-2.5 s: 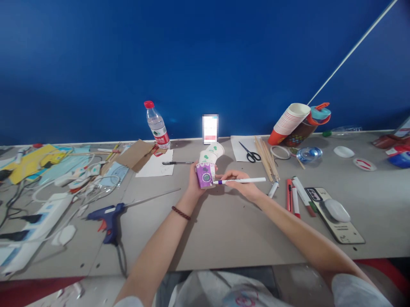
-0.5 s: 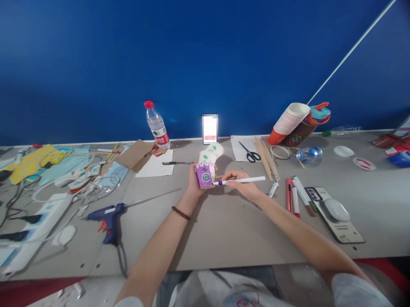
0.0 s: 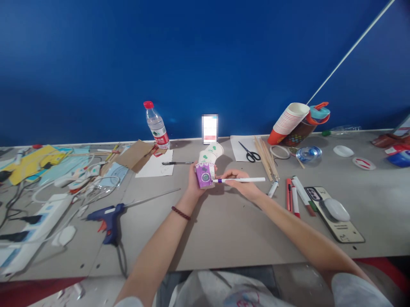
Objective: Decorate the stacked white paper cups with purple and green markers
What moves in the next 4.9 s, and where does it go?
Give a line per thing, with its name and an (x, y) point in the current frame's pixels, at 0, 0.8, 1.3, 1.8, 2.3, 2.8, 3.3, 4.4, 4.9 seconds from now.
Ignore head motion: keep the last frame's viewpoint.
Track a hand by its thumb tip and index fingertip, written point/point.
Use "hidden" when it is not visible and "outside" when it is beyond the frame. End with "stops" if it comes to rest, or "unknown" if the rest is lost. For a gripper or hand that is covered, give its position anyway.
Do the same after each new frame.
left hand: (198, 161)/(210, 161) (205, 165)/(213, 162) (202, 162)/(212, 163) (203, 164)/(216, 165) stops
right hand: (223, 181)/(223, 180) (230, 174)/(228, 172) (231, 173)/(229, 170) (230, 173)/(229, 172) (229, 173)/(228, 173) (229, 173)/(227, 173) (227, 177)/(226, 177) (227, 177)/(226, 177) (228, 174)/(227, 174)

